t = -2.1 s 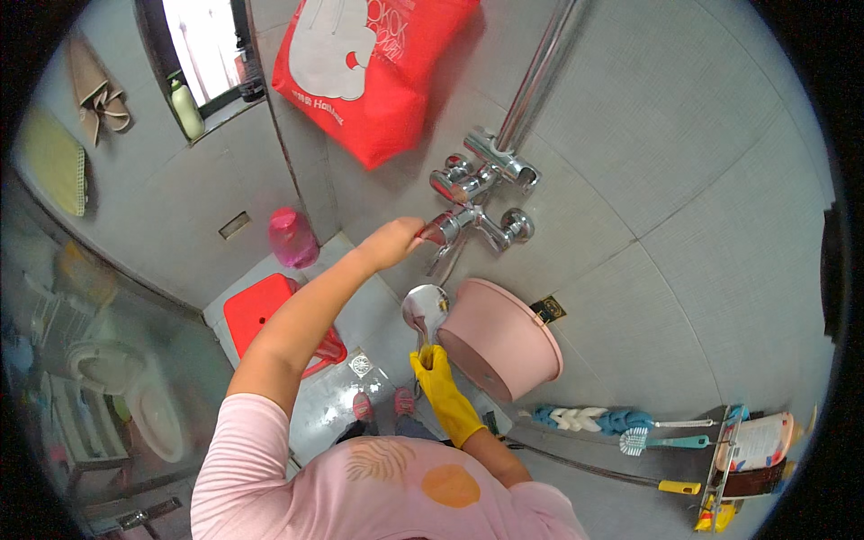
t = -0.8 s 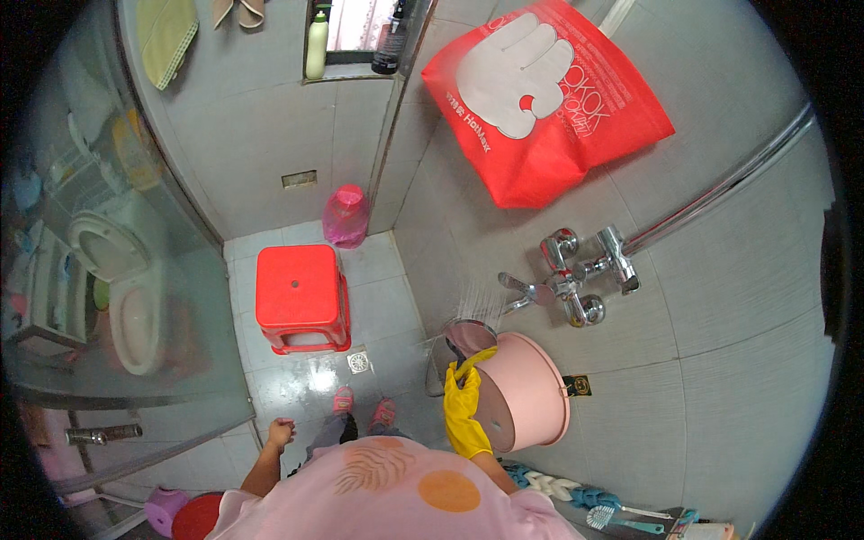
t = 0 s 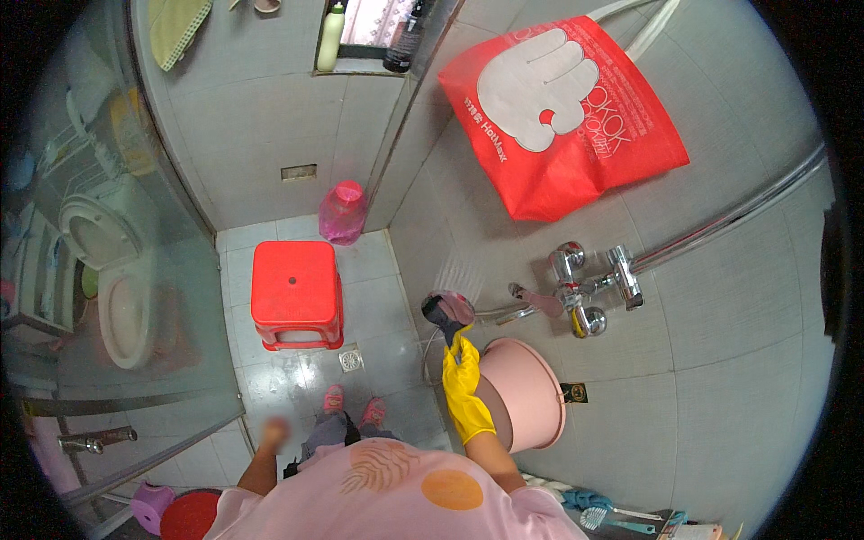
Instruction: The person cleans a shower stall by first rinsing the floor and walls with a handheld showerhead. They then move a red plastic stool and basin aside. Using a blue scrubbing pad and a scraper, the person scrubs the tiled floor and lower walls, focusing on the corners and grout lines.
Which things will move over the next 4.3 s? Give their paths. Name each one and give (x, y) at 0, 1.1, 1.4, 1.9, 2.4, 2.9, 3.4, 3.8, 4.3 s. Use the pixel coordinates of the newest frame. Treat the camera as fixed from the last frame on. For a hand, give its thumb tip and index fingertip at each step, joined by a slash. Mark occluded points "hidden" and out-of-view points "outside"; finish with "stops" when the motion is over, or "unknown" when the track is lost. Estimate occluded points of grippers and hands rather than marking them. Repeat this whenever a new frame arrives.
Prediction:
chrome handheld showerhead: (448, 312) (429, 229) (448, 283) (442, 302) (431, 285) (448, 334) (416, 331) (365, 282) (404, 337)
left hand: (283, 420)/(284, 418) (280, 427)/(279, 423) (282, 431)/(281, 429) (289, 385)/(290, 382) (272, 419)/(272, 417) (281, 410)/(279, 412) (265, 414)/(266, 415) (270, 375)/(272, 380) (289, 322)/(292, 323)
right hand: (447, 350)/(459, 340) (428, 278)/(437, 270) (445, 331)/(456, 323) (451, 342)/(460, 332) (435, 336)/(447, 324) (444, 382)/(454, 375) (424, 383)/(433, 373) (389, 341)/(397, 326) (404, 388)/(413, 380)

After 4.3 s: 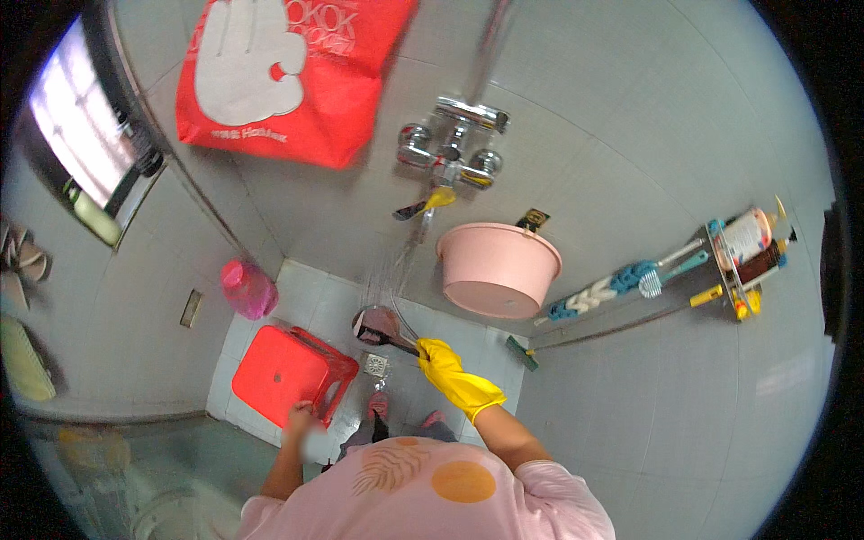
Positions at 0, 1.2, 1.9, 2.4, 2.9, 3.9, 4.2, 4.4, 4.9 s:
chrome handheld showerhead: (378, 327) (430, 314) (449, 357) (549, 360) (545, 388) (611, 380) stops
left hand: (310, 406)/(312, 404) (376, 383)/(381, 380) (376, 395)/(380, 392) (396, 403)/(399, 401) (402, 411)/(404, 408) (539, 362)/(542, 353) (649, 329)/(649, 297) (650, 331)/(648, 302) (523, 386)/(523, 385)
right hand: (422, 356)/(420, 345) (446, 358)/(455, 345) (465, 397)/(471, 384) (511, 380)/(517, 379) (502, 388)/(507, 386) (573, 399)/(581, 402) (580, 397)/(584, 401) stops

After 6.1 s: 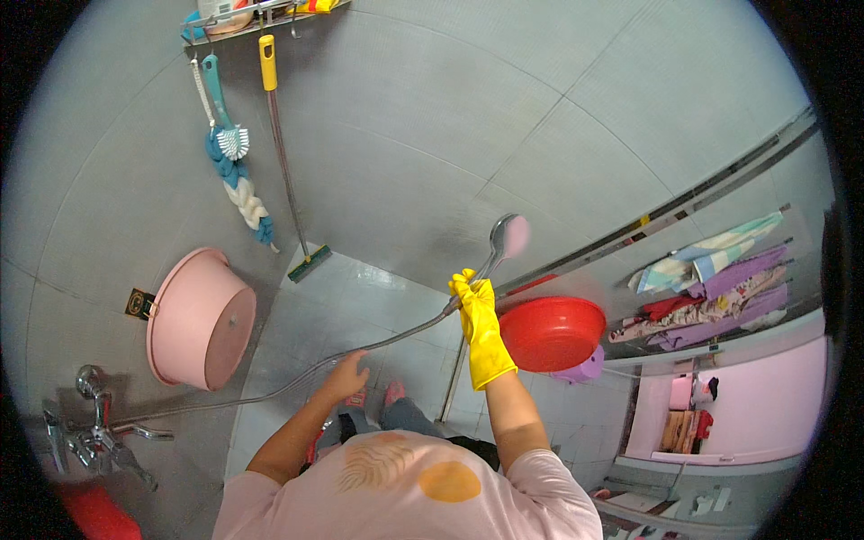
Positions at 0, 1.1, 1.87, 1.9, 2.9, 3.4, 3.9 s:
chrome handheld showerhead: (508, 239) (571, 251) (443, 276) (437, 281) (508, 349) (484, 372) (444, 320)
left hand: (366, 371)/(364, 353) (345, 394)/(343, 380) (417, 346)/(410, 325) (431, 342)/(423, 319) (479, 361)/(478, 350) (452, 382)/(456, 372) (419, 342)/(421, 331)
right hand: (461, 281)/(468, 274) (513, 292)/(521, 281) (431, 324)/(439, 316) (424, 329)/(432, 319) (450, 378)/(453, 365) (471, 406)/(471, 397) (477, 413)/(475, 405)

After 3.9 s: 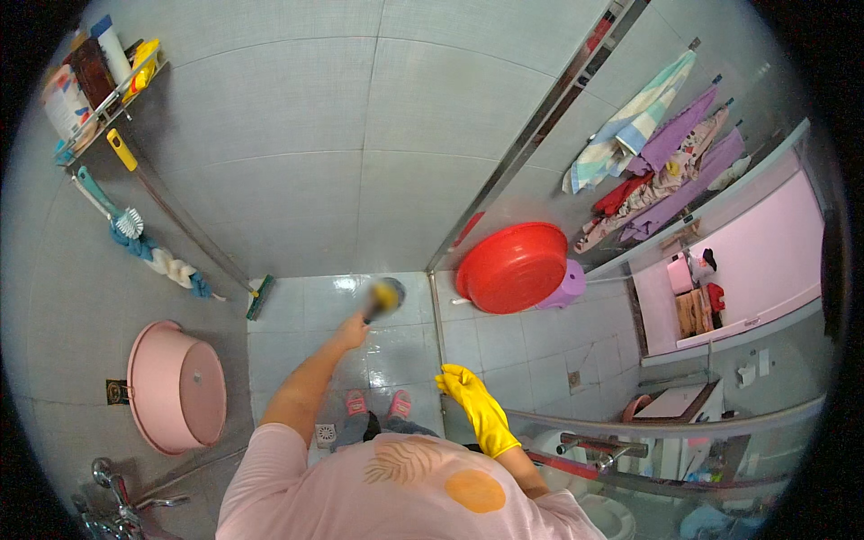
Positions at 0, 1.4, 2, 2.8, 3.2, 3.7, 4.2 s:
chrome handheld showerhead: (383, 297) (376, 281) (379, 290) (415, 359) (421, 377) (416, 406) (410, 376)
red plastic stool: (320, 463) (320, 463) (320, 463) (320, 463) (320, 463) (369, 518) (368, 514)
left hand: (369, 327)/(366, 317) (371, 309)/(363, 304) (365, 312)/(360, 304) (393, 372)/(393, 362) (397, 386)/(399, 376) (394, 409)/(397, 398) (390, 388)/(390, 375)
right hand: (446, 375)/(444, 367) (470, 395)/(469, 388) (448, 440)/(448, 433) (423, 505)/(427, 499) outside (364, 532)/(358, 531) (360, 522)/(359, 522)

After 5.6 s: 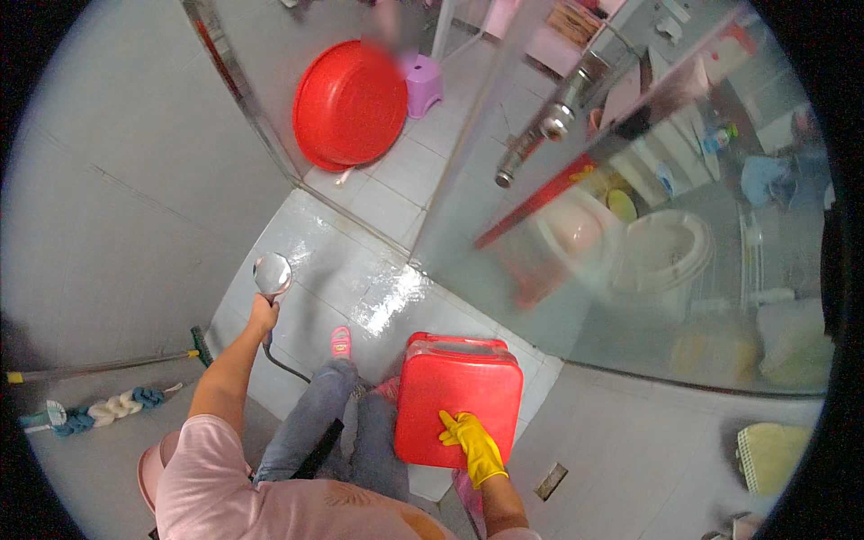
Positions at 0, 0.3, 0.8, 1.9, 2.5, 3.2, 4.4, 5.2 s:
chrome handheld showerhead: (271, 275) (241, 284) (219, 299) (217, 295) (238, 262) (239, 262) (233, 271) (240, 273)
red plastic stool: (459, 401) (392, 342) (303, 236) (420, 78) (465, 106) (458, 87) (458, 110) (444, 114)
large red plastic basin: (351, 105) (351, 105) (351, 105) (351, 105) (351, 105) (401, 98) (358, 102) (358, 102)
left hand: (276, 302)/(266, 298) (247, 311)/(239, 307) (223, 320)/(220, 315) (223, 311)/(216, 306) (240, 276)/(233, 271) (242, 276)/(234, 270) (238, 286)/(225, 276) (245, 287)/(238, 280)
right hand: (442, 416)/(448, 424) (406, 377)/(411, 382) (339, 256)/(337, 271) (442, 74)/(450, 88) (480, 115)/(483, 128) (383, 90)/(404, 81) (458, 97)/(469, 97) (441, 92)/(454, 92)

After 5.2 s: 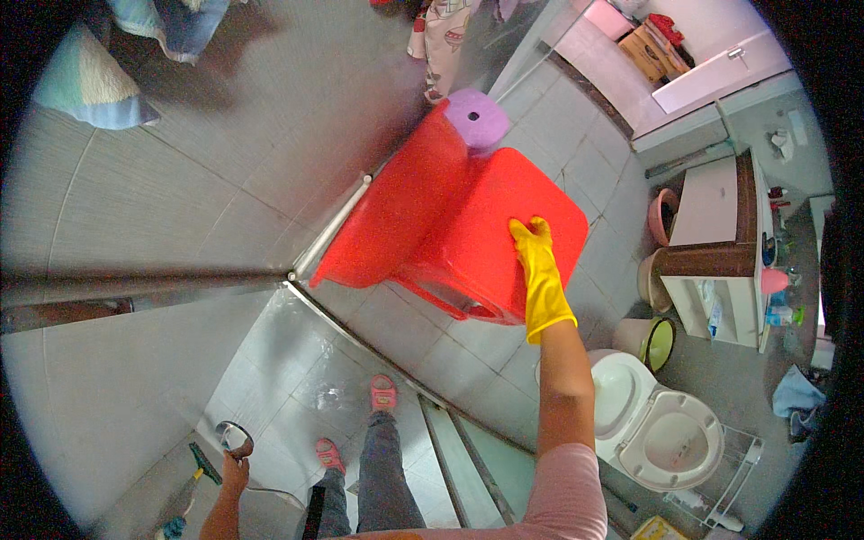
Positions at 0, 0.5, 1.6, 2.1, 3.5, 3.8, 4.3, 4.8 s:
chrome handheld showerhead: (235, 440) (229, 437) (265, 438) (445, 480) outside outside outside outside
red plastic stool: (504, 240) (473, 238) stops
left hand: (245, 460)/(235, 448) (239, 456)/(227, 448) (273, 499)/(266, 495) outside outside outside outside outside
right hand: (511, 224)/(529, 219) (469, 208)/(487, 200) (292, 489)/(294, 470) (408, 503)/(411, 497) outside outside outside outside

